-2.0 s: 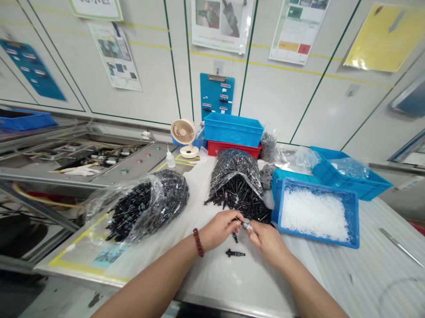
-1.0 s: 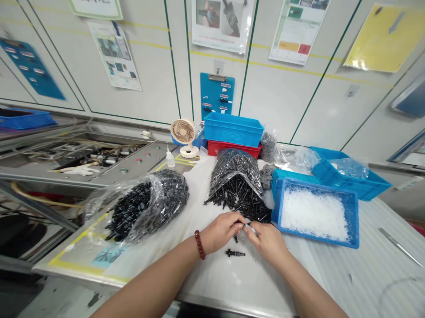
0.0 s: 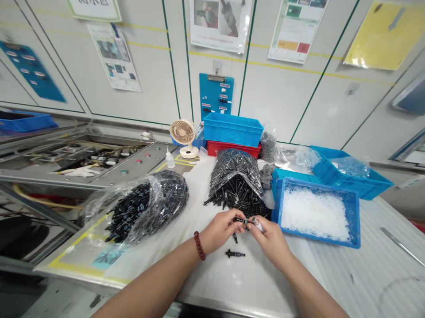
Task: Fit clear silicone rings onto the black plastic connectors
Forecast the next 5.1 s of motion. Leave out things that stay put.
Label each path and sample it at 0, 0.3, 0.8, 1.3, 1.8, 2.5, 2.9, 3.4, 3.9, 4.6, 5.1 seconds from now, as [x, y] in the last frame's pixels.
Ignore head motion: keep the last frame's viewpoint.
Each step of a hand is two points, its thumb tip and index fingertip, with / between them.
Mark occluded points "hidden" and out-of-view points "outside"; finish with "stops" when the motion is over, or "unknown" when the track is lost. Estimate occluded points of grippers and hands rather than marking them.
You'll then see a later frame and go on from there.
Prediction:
small silver metal ring-fitting tool: [257, 224] [259, 223] [258, 226] [262, 220] [256, 220] [258, 225] [259, 225] [289, 215] [308, 200] [276, 212] [307, 207]
black plastic connector: [235, 238] [235, 238] [235, 238] [235, 238] [235, 238] [235, 238] [235, 238] [235, 238] [235, 238] [238, 225] [236, 220]
left hand: [241, 224]/[244, 221] [240, 223]/[242, 221] [241, 226]/[243, 226] [245, 218]/[239, 221] [245, 215]/[238, 219] [245, 225]/[245, 227] [246, 229]/[248, 233] [243, 217]/[240, 221] [235, 211]/[236, 213] [235, 227]/[241, 227] [237, 221]/[242, 220]
right hand: [250, 225]/[248, 228] [252, 223]/[249, 226] [250, 227]/[250, 231] [254, 220]/[253, 226] [251, 222]/[247, 218] [254, 223]/[251, 227] [255, 225]/[257, 234] [280, 211]/[280, 220] [305, 206]/[301, 207] [271, 215]/[266, 214] [298, 205]/[295, 199]

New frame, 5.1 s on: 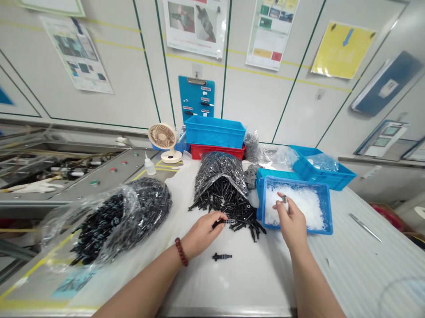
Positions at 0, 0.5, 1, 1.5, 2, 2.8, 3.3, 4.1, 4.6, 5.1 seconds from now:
small silver metal ring-fitting tool: [286, 202] [244, 219] [241, 225] [244, 220] [246, 219] [245, 219] [243, 219] [242, 220] [241, 220] [240, 226]
black plastic connector: [221, 222] [218, 217] [221, 218] [210, 215] [221, 247] hidden hidden hidden hidden hidden
black plastic connector: [222, 256] [222, 256] [222, 256] [222, 256] [224, 256] hidden hidden [215, 217] [217, 218] [218, 221]
left hand: [222, 223]/[227, 221] [223, 218]/[227, 217] [223, 219]/[226, 219] [215, 204]/[212, 212] [229, 267]/[227, 254] [212, 203]/[209, 209] [220, 221]/[228, 218] [224, 220]/[223, 218] [226, 221]/[225, 222] [224, 223]/[225, 222]
right hand: [278, 201]/[276, 195] [245, 221]/[238, 222] [243, 227]/[238, 232] [245, 224]/[242, 229] [248, 221]/[243, 223] [246, 222]/[242, 223] [245, 223]/[240, 226] [244, 223]/[241, 228] [243, 223]/[240, 228] [242, 228]/[239, 233]

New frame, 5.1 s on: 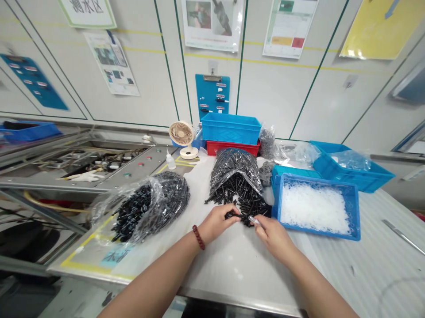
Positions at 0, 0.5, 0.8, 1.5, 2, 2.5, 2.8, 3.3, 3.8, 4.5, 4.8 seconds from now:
black plastic connector: [233, 215] [235, 219] [234, 220] [235, 222] [235, 221] [236, 223] [236, 221] [244, 223] [245, 226] [240, 219] [242, 220]
left hand: [238, 217]/[240, 216] [239, 223]/[240, 221] [240, 227]/[239, 225] [242, 226]/[245, 226] [241, 226]/[244, 226] [241, 227]/[244, 226] [241, 224]/[243, 224] [245, 222]/[248, 221] [248, 225]/[251, 222] [246, 219]/[247, 217] [245, 220]/[248, 219]
right hand: [256, 223]/[253, 229] [255, 229]/[251, 232] [253, 232]/[249, 235] [254, 232]/[246, 233] [251, 231]/[252, 237] [248, 229]/[256, 237] [250, 227]/[256, 234] [251, 219]/[251, 226] [258, 220]/[262, 227] [250, 220]/[245, 217] [251, 220]/[245, 219]

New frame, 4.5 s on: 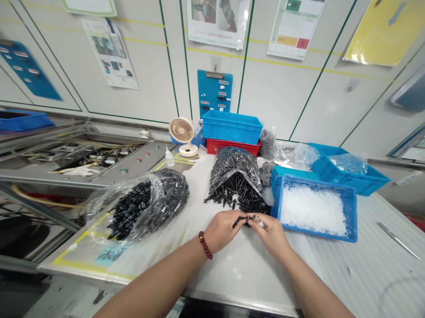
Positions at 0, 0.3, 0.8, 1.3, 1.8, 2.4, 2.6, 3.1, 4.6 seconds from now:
left hand: [246, 220]/[248, 218] [246, 221]/[248, 220] [247, 223]/[248, 222] [247, 224]/[247, 226] [246, 220]/[246, 220] [245, 223]/[250, 222] [243, 223]/[249, 225] [243, 227]/[250, 226] [247, 226]/[245, 225]
right hand: [251, 221]/[245, 218] [252, 221]/[245, 220] [254, 224]/[245, 220] [255, 224]/[246, 222] [257, 216]/[253, 217] [255, 220]/[254, 226] [254, 220]/[254, 227] [255, 221]/[254, 227] [260, 224]/[254, 224]

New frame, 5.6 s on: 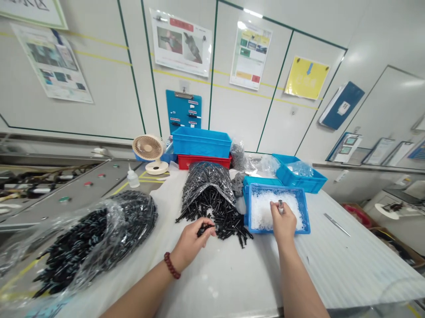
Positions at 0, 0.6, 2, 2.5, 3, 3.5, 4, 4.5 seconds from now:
small silver metal ring-fitting tool: [281, 206] [270, 212] [238, 221] [229, 228] [223, 238] [225, 236] [224, 238] [227, 241]
black plastic connector: [205, 228] [197, 221] hidden hidden hidden hidden hidden hidden
black plastic connector: hidden hidden [216, 232] [201, 222] [210, 237] [205, 230] [207, 233] [211, 239]
left hand: [213, 228]/[211, 228] [201, 210]/[199, 215] [215, 230]/[216, 232] [210, 222]/[211, 223] [218, 240]/[219, 239] [214, 229]/[218, 230] [215, 234]/[220, 231] [220, 240]/[227, 235]
right hand: [272, 203]/[271, 206] [260, 209]/[266, 213] [236, 223]/[232, 223] [230, 229]/[224, 233] [227, 239]/[223, 245] [230, 239]/[224, 243] [229, 240]/[223, 243] [226, 242]/[228, 250]

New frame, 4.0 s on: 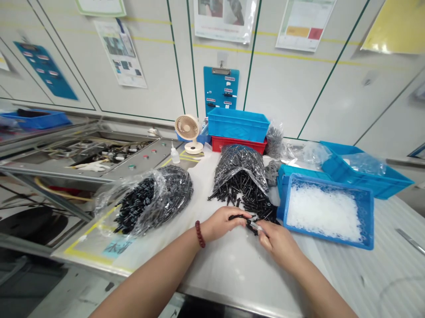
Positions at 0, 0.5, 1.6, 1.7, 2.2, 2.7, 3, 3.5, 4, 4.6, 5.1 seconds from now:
small silver metal ring-fitting tool: [255, 226] [258, 231] [255, 226] [256, 226] [259, 230] [265, 226] [261, 219] [260, 219] [261, 218] [260, 216] [191, 196]
black plastic connector: [238, 217] [241, 224] [239, 218] [239, 217] [241, 223] [239, 216] [218, 204] hidden hidden hidden hidden
clear bag of black connectors with rings fitted: [149, 201] [149, 201] [149, 201] [149, 201] [149, 201] [149, 201] [149, 201] [158, 198] [157, 198] [157, 198] [152, 196]
left hand: [246, 220]/[252, 219] [251, 228]/[258, 225] [246, 221]/[251, 222] [246, 221]/[251, 221] [247, 226]/[254, 226] [246, 220]/[251, 219] [230, 203]/[229, 207] [151, 178]/[156, 180] [121, 195]/[117, 182] [117, 196]/[119, 202] [120, 189]/[113, 196]
right hand: [260, 230]/[253, 231] [256, 231]/[258, 239] [260, 231]/[250, 231] [260, 230]/[253, 232] [255, 229]/[263, 240] [259, 224]/[264, 236] [262, 220]/[257, 219] [258, 223]/[256, 217] [258, 223]/[255, 217] [257, 222]/[255, 216] [173, 211]/[188, 192]

